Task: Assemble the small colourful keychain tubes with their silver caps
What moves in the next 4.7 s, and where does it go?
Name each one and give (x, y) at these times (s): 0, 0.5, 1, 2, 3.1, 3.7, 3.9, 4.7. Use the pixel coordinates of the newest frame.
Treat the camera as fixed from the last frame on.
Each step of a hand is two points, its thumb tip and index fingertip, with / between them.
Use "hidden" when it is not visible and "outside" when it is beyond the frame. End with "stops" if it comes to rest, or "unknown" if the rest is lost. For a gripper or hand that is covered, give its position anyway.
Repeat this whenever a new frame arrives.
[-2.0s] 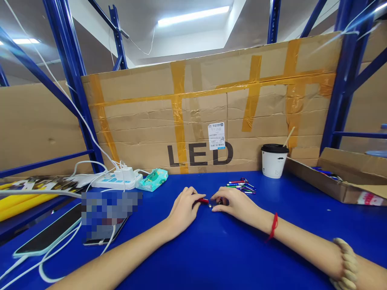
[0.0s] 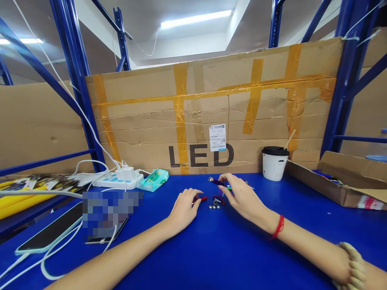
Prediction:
purple keychain tube: (218, 182) (209, 198) (200, 196) (200, 198) (207, 199) (208, 200) (203, 198) (202, 198)
left hand: (200, 198)/(204, 195) (202, 192)/(204, 206) (206, 194)/(204, 203) (205, 196)/(204, 204) (205, 197)/(201, 210) (206, 198)/(205, 210) (208, 198)/(208, 203) (207, 198)/(207, 200)
right hand: (221, 185)/(219, 182) (212, 203)/(209, 200) (214, 197)/(207, 190) (214, 198)/(205, 193) (213, 206)/(208, 204) (212, 202)/(215, 210) (216, 193)/(215, 199) (217, 187)/(215, 191)

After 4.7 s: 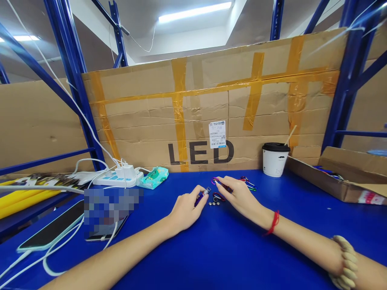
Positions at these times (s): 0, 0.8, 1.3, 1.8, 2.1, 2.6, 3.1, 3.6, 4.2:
purple tube end cap: (215, 180) (214, 192) (217, 191) hidden hidden hidden hidden hidden hidden
left hand: (207, 195)/(207, 196) (209, 199)/(209, 197) (206, 195)/(208, 195) (201, 198)/(209, 194) (202, 198)/(208, 192) (199, 200)/(203, 189) (199, 199)/(204, 196) (200, 199)/(206, 198) (201, 201)/(206, 202)
right hand: (217, 184)/(214, 188) (210, 190)/(207, 195) (215, 184)/(213, 188) (216, 190)/(212, 192) (222, 187)/(218, 187) (215, 193)/(213, 192) (215, 199)/(211, 199) (217, 194)/(211, 193) (213, 206)/(202, 204)

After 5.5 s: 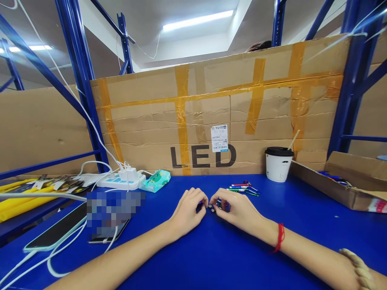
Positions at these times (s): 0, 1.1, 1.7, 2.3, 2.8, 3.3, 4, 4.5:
green keychain tube: (252, 193) (232, 190) (231, 190) (234, 194) (236, 195) (236, 195) (226, 185) (211, 203)
left hand: (202, 204)/(206, 208) (202, 206)/(209, 207) (203, 205)/(209, 202) (205, 207)/(211, 204) (205, 207)/(211, 205) (205, 206)/(211, 205) (205, 205)/(210, 201) (213, 203)/(212, 204)
right hand: (217, 206)/(211, 206) (240, 194)/(238, 188) (241, 194)/(234, 188) (239, 195)/(240, 196) (241, 196)/(242, 196) (242, 197)/(243, 199) (230, 187)/(230, 187) (212, 208)/(207, 201)

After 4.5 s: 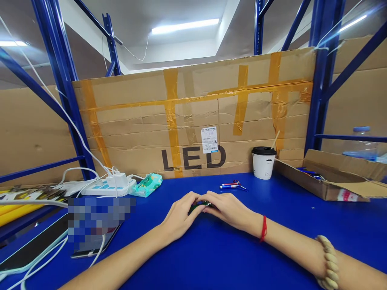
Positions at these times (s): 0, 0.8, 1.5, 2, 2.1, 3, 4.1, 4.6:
green keychain tube: (201, 205) (197, 201) (197, 209) (198, 203) (198, 202) (198, 200) (199, 199) (199, 213)
green tube end cap: hidden hidden hidden hidden hidden hidden (204, 193) (208, 185)
left hand: (203, 204)/(203, 205) (196, 198)/(194, 206) (196, 204)/(206, 200) (197, 205)/(205, 197) (198, 204)/(205, 197) (195, 196)/(195, 208) (200, 201)/(203, 200) (210, 219)/(204, 213)
right hand: (203, 209)/(198, 202) (205, 201)/(200, 197) (199, 217)/(200, 211) (203, 213)/(203, 211) (203, 211)/(204, 209) (204, 204)/(197, 197) (207, 196)/(206, 201) (210, 190)/(208, 191)

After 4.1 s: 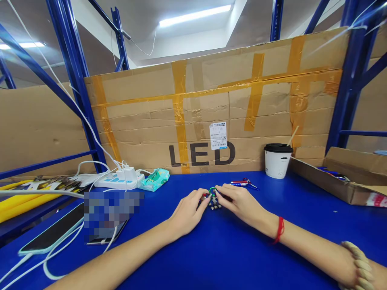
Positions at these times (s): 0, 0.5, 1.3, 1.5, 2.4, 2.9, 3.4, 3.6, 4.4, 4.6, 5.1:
green keychain tube: (207, 196) (207, 209) (204, 197) (205, 197) (206, 197) (205, 199) (204, 199) (203, 198) (201, 201) stops
green tube end cap: (213, 190) (217, 182) hidden hidden hidden hidden hidden hidden hidden hidden hidden
left hand: (209, 198)/(211, 197) (218, 216)/(212, 210) (207, 198)/(208, 197) (206, 198)/(208, 197) (206, 199)/(208, 204) (207, 201)/(209, 201) (205, 200)/(208, 199) (204, 199)/(207, 198) (201, 203)/(206, 198) stops
right hand: (216, 193)/(215, 198) (219, 187)/(216, 188) (213, 188)/(215, 199) (212, 192)/(210, 199) (213, 191)/(208, 194) (216, 188)/(213, 190) (217, 194)/(213, 197) (217, 195)/(215, 198) (224, 188)/(222, 190) (217, 192)/(216, 196) (216, 199)/(213, 201)

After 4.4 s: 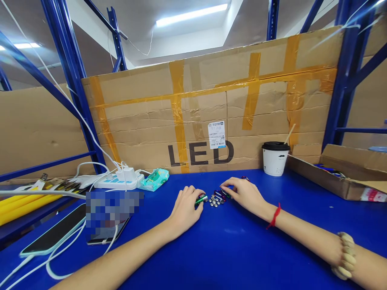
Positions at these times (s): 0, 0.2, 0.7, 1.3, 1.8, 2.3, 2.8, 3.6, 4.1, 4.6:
right hand: (224, 186)/(221, 189) (217, 190)/(216, 194) (216, 197)/(213, 199) (216, 197)/(212, 199) (215, 199)/(212, 200) (215, 195)/(214, 198) (215, 200)/(214, 203) (223, 182)/(221, 184) (237, 187)/(234, 182) (235, 185)/(239, 184)

